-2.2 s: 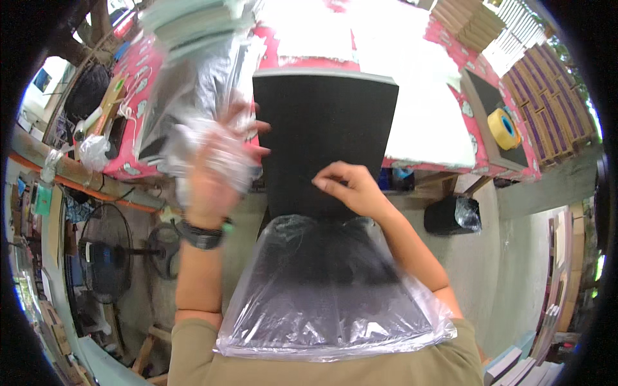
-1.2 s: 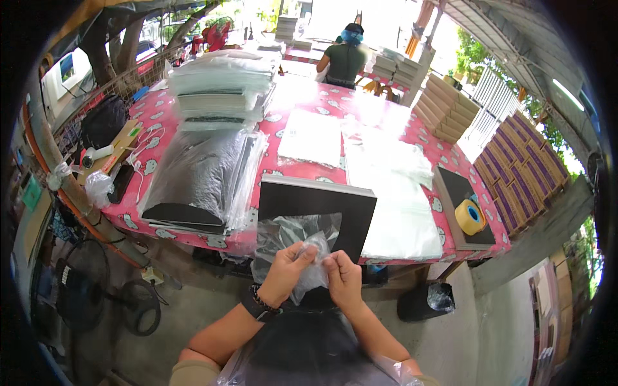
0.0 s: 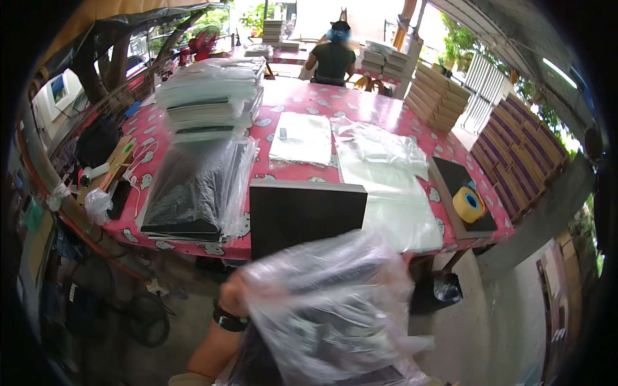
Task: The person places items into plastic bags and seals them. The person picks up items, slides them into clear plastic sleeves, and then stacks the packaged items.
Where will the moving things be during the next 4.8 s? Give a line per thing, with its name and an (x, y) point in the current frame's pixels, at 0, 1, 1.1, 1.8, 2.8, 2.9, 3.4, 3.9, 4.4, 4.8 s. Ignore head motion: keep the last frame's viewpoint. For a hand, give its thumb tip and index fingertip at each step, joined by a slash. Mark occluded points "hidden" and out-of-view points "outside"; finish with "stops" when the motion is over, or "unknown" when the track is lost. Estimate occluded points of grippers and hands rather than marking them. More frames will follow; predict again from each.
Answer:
clear plastic sleeve: (328, 304) (315, 233) (315, 232) (304, 317) (322, 354) stops
black and white board sheet: (307, 230) (310, 259) (310, 261) (299, 318) (318, 350) (318, 349) (313, 351) stops
clear plastic sleeve: hidden hidden hidden hidden (391, 209) (390, 209) (366, 244) (329, 290) (316, 265) (309, 284)
left hand: (228, 283)/(256, 277) (223, 221)/(227, 210) (222, 221)/(225, 211) (247, 309)/(251, 313) (280, 358)/(300, 345) (282, 355)/(301, 342) (289, 300)/(283, 252) (311, 257)/(310, 253) (302, 218)/(305, 223) (307, 248)/(306, 258)
right hand: (397, 257)/(377, 251) (374, 228)/(374, 216) (378, 229)/(375, 219) (348, 309)/(346, 307) (372, 228)/(372, 230) (372, 229)/(370, 230) (327, 291)/(323, 290) (327, 256)/(326, 250) (319, 220)/(320, 226) (321, 244)/(324, 251)

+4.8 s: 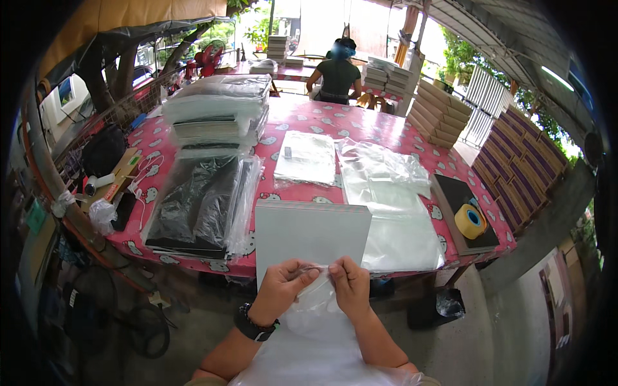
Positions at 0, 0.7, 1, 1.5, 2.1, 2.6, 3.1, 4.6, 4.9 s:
clear plastic sleeve: (317, 304) (318, 295) (301, 302) (334, 335) (313, 234) (309, 289) (306, 335) outside outside
black and white board sheet: (313, 246) (313, 246) (313, 246) (313, 246) (315, 267) (315, 286) (306, 335) outside (299, 381)
left hand: (316, 269)/(314, 278) (279, 275)/(270, 264) (312, 327)/(316, 303) (219, 351)/(253, 343) (247, 213)/(247, 193) (232, 237)/(243, 241) (251, 318)/(252, 324) (269, 340)/(276, 335) (261, 323)/(262, 324)
right hand: (330, 265)/(332, 272) (395, 249)/(381, 258) (322, 291)/(322, 290) (428, 271)/(407, 266) (373, 232)/(373, 216) (385, 257)/(374, 255) (355, 316)/(357, 311) (326, 341)/(322, 334) (368, 264)/(369, 263)

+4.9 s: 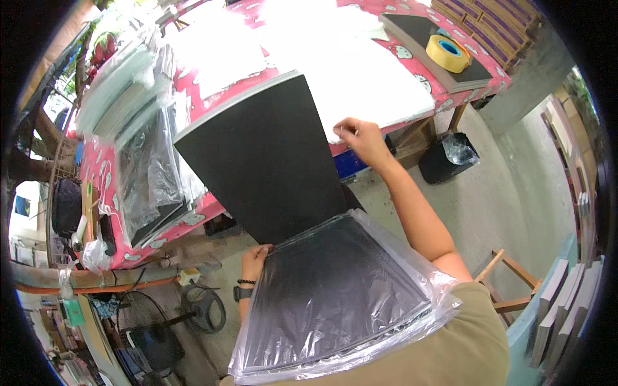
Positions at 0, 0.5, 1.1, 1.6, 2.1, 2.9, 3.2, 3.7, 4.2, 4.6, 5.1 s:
clear plastic sleeve: (338, 294) (335, 288) (323, 293) stops
black and white board sheet: (330, 291) (329, 284) (315, 290) stops
clear plastic sleeve: hidden (365, 93) (323, 218) (270, 209) (275, 211) (281, 220) (256, 224) (268, 179) (252, 151) (261, 146) (291, 180)
black and white board sheet: (268, 162) (268, 162) (268, 162) (268, 162) (268, 162) (268, 162) (268, 162) (268, 162) (270, 180) (272, 178) (299, 174)
left hand: (266, 248)/(270, 247) (267, 248)/(270, 246) (222, 231)/(228, 201) (255, 182)/(258, 179) (250, 174)/(257, 176) (300, 235)/(289, 227) (165, 236)/(185, 215) (182, 201)/(181, 177) (191, 170)/(174, 141) (187, 170)/(178, 147) (242, 236)/(246, 234)
right hand: (337, 134)/(339, 132) (346, 111)/(344, 109) (312, 252)/(308, 251) (265, 176)/(268, 168) (269, 166)/(280, 172) (277, 177)/(288, 178) (350, 259)/(334, 258) (342, 112)/(326, 92) (318, 99)/(303, 69) (354, 85)/(346, 74) (360, 181)/(353, 181)

